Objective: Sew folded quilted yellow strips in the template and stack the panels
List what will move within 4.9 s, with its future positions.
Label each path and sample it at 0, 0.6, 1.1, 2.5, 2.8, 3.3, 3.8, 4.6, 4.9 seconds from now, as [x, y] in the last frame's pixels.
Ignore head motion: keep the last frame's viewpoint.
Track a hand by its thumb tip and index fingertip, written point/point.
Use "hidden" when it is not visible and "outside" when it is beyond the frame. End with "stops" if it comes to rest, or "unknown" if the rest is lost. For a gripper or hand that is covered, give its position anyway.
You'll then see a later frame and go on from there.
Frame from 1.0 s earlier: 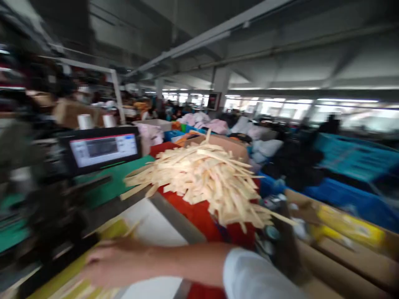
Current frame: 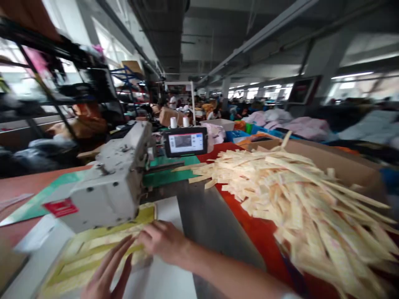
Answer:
yellow fabric strip: [125, 240] [97, 247] [89, 250] [93, 247] [92, 248] [94, 249] [100, 245] [98, 235] [99, 236]
right hand: [139, 244]/[141, 244] [109, 255]/[120, 251] [110, 251]/[116, 244] [115, 246]/[120, 244] [114, 250]/[119, 245] [116, 247]/[120, 246] [136, 234]/[138, 227] [149, 219]/[149, 218] [150, 220]/[149, 220]

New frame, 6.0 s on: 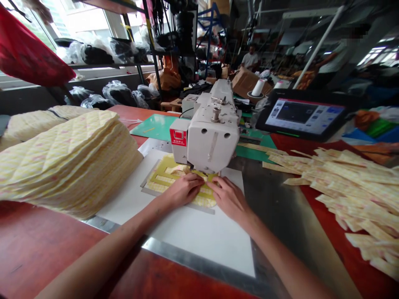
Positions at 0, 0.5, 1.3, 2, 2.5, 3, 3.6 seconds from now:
yellow fabric strip: [184, 169] [186, 170] [186, 168] [189, 171] [220, 177] stops
quilted yellow panel: [181, 182] [181, 182] [181, 182] [181, 182] [181, 182] [181, 182] [224, 194]
left hand: [199, 187]/[207, 185] [198, 187]/[202, 183] [194, 184]/[198, 182] [199, 190]/[205, 188] [211, 217]/[223, 201] [241, 243]/[249, 233] [217, 252]/[226, 253]
right hand: [214, 189]/[205, 184] [216, 188]/[207, 185] [214, 190]/[204, 185] [220, 195]/[210, 190] [236, 208]/[230, 199] [283, 221]/[277, 209] [273, 217]/[268, 222]

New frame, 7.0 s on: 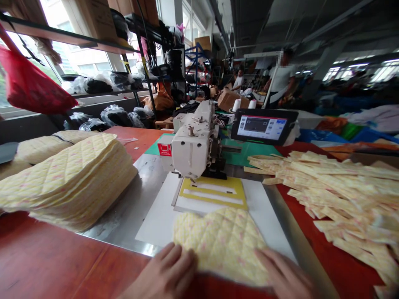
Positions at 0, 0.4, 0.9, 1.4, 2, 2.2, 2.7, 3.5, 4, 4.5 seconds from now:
quilted yellow panel: [221, 243] [212, 207] [213, 198] [212, 199] [211, 198] stops
yellow fabric strip: hidden hidden hidden hidden hidden hidden hidden [295, 170] [222, 273] [225, 278]
left hand: [192, 271]/[197, 261] [184, 220]/[189, 216] [181, 209]/[186, 204] [181, 211]/[185, 207] [181, 213]/[183, 211] [182, 215]/[183, 209] [184, 215]/[185, 211] [195, 217]/[196, 218] [222, 221]/[218, 220] [225, 230]/[222, 229]
right hand: [280, 268]/[254, 251] [253, 227]/[241, 222] [246, 219]/[238, 216] [249, 224]/[238, 215] [250, 226]/[238, 218] [275, 208]/[266, 205] [312, 179]/[302, 180] [280, 160]/[273, 162] [214, 235]/[218, 230] [224, 230]/[224, 230]

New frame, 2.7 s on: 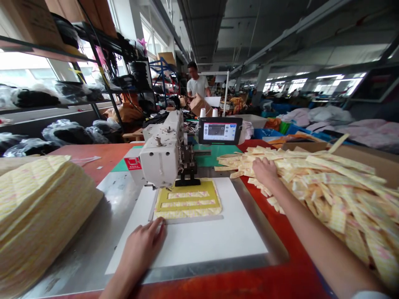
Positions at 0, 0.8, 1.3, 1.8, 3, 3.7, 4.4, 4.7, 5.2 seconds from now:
yellow fabric strip: hidden [245, 163] [202, 270] [205, 273] [197, 194] [193, 197] [197, 196] [199, 195] [198, 192]
left hand: [162, 229]/[163, 225] [173, 227]/[174, 228] [196, 221]/[195, 222] [201, 229]/[199, 229] [187, 222]/[185, 220] [160, 224]/[165, 223] [166, 207]/[171, 201] [169, 206]/[172, 203] [163, 204]/[166, 203]
right hand: [260, 168]/[255, 170] [234, 157]/[231, 160] [192, 237]/[196, 231] [199, 229]/[201, 230] [191, 203]/[185, 204] [173, 204]/[162, 200] [178, 204]/[168, 200] [183, 205]/[173, 199] [180, 200]/[172, 195]

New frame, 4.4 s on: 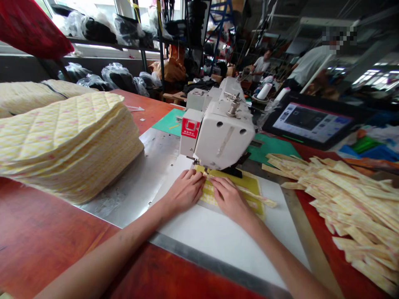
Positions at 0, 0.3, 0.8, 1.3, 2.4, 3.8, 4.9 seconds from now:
yellow fabric strip: [243, 191] [245, 191] [244, 186] [244, 190] [193, 175] [191, 171] [190, 165]
left hand: [204, 186]/[208, 181] [207, 187]/[209, 184] [200, 181]/[202, 180] [204, 190]/[206, 188] [203, 185]/[202, 185] [206, 184]/[200, 180] [210, 185]/[208, 183]
right hand: [216, 188]/[206, 179] [221, 192]/[211, 180] [218, 185]/[211, 176] [232, 189]/[224, 183] [204, 189]/[203, 183] [206, 181]/[203, 181] [227, 176]/[223, 176]

